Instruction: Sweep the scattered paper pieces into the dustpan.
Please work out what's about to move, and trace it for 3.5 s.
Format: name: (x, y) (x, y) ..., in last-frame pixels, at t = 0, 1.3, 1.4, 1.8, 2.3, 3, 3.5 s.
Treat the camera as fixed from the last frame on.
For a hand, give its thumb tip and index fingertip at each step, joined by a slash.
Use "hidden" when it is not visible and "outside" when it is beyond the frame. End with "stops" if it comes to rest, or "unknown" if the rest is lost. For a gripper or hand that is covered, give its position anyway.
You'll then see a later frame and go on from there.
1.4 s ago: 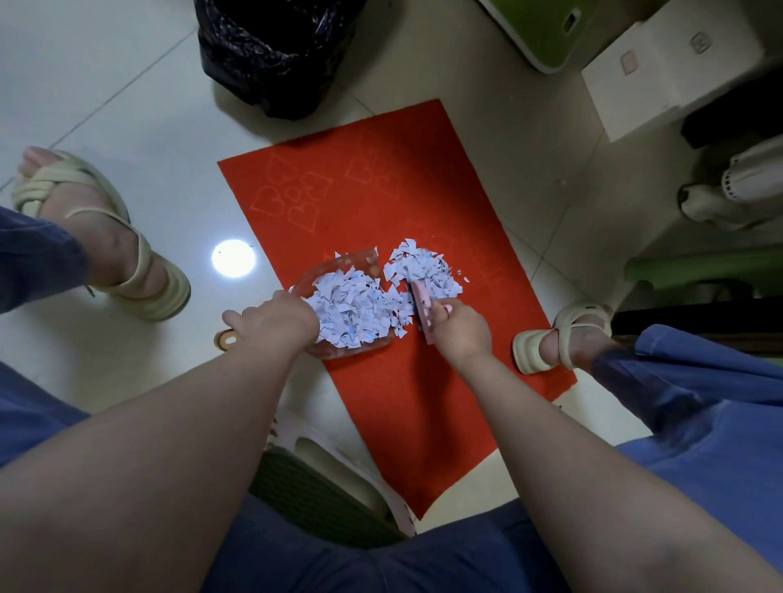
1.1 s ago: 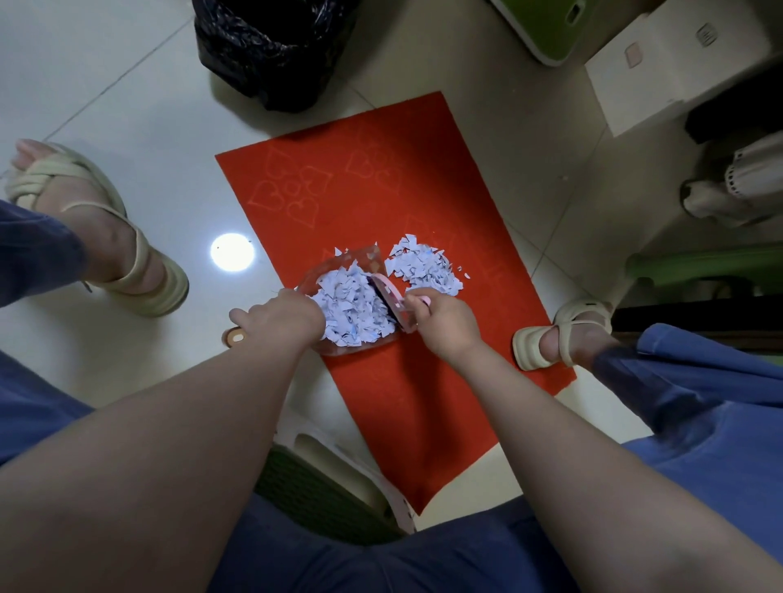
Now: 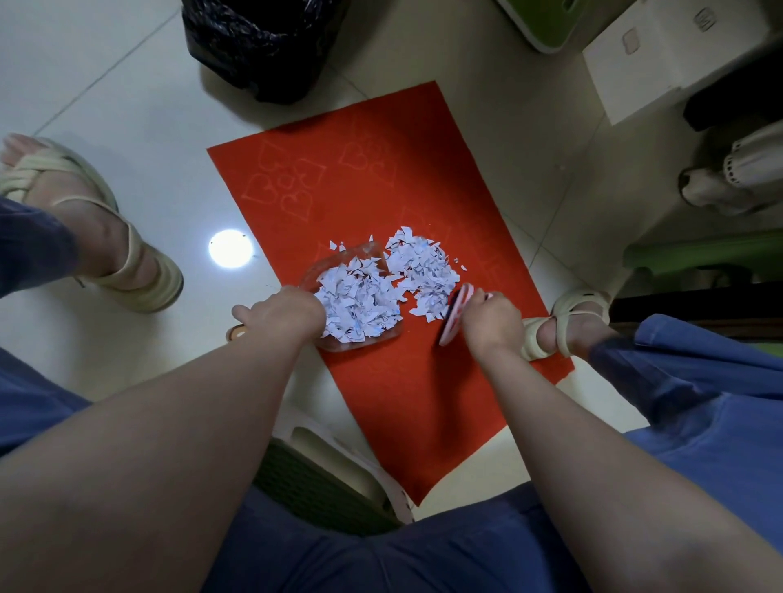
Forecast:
small pink hand brush: (456, 314) (397, 299) (402, 292) (413, 264) (392, 281) (387, 285) (395, 267)
pile of white paper scraps: (382, 289) (374, 289) (375, 288) (364, 289) stops
left hand: (304, 320)/(301, 304) (308, 328)/(297, 317) (305, 327)/(296, 317) (299, 324)/(283, 311) (300, 323)/(289, 310) stops
right hand: (483, 288)/(479, 305) (412, 291)/(407, 294) (419, 284)/(414, 290) (419, 252)/(421, 260) (408, 275)/(405, 275) (405, 281)/(400, 282) (406, 264)/(402, 265)

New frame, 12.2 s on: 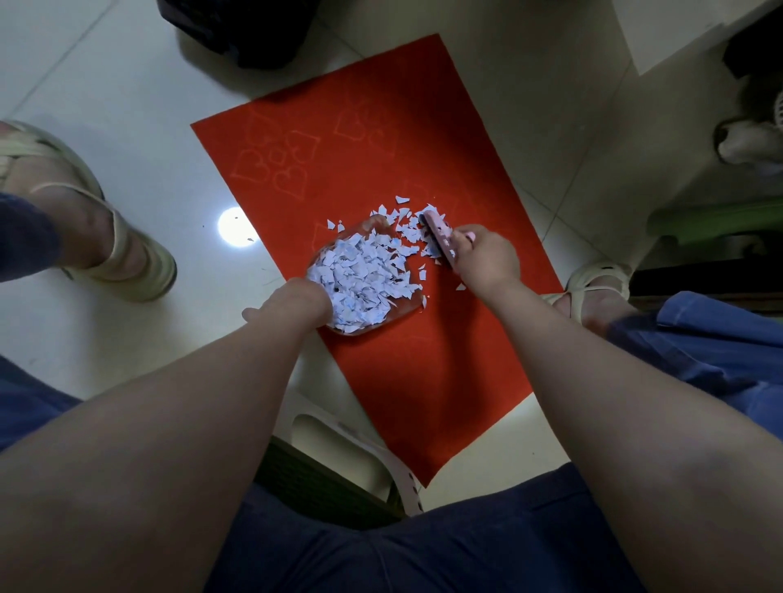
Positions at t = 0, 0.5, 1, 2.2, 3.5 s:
small pink hand brush: (439, 237) (397, 269) (449, 275) (476, 293) (444, 292)
right hand: (458, 231)/(452, 231) (413, 263)/(407, 266) (473, 258)/(466, 267) (499, 275)/(489, 288) (465, 276)/(455, 287)

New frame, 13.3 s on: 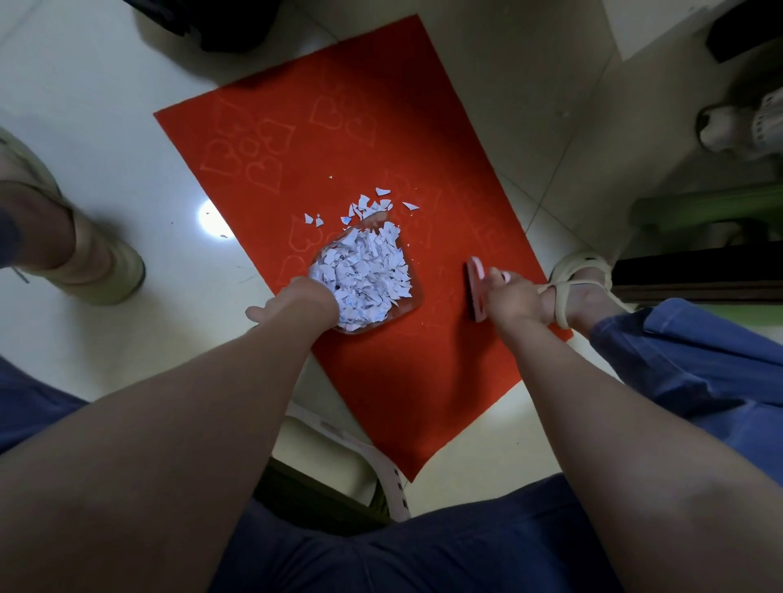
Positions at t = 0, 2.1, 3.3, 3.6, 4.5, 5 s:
small pink hand brush: (477, 287) (467, 262) (415, 226) (406, 212) (378, 197) (343, 257)
clear plastic dustpan: (362, 275) (360, 276) (327, 274) (326, 272) (313, 268) (318, 269)
pile of white paper scraps: (362, 271) (360, 272) (326, 270) (324, 267) (312, 267) (315, 278)
left hand: (311, 308)/(294, 296) (312, 310)/(291, 302) (280, 304)/(257, 301) (282, 304)/(260, 301) (268, 304)/(250, 302) (278, 313)/(259, 302)
right hand: (499, 263)/(493, 279) (499, 253)/(486, 257) (428, 204)/(426, 218) (432, 189)/(424, 205) (389, 191)/(386, 191) (368, 248)/(358, 248)

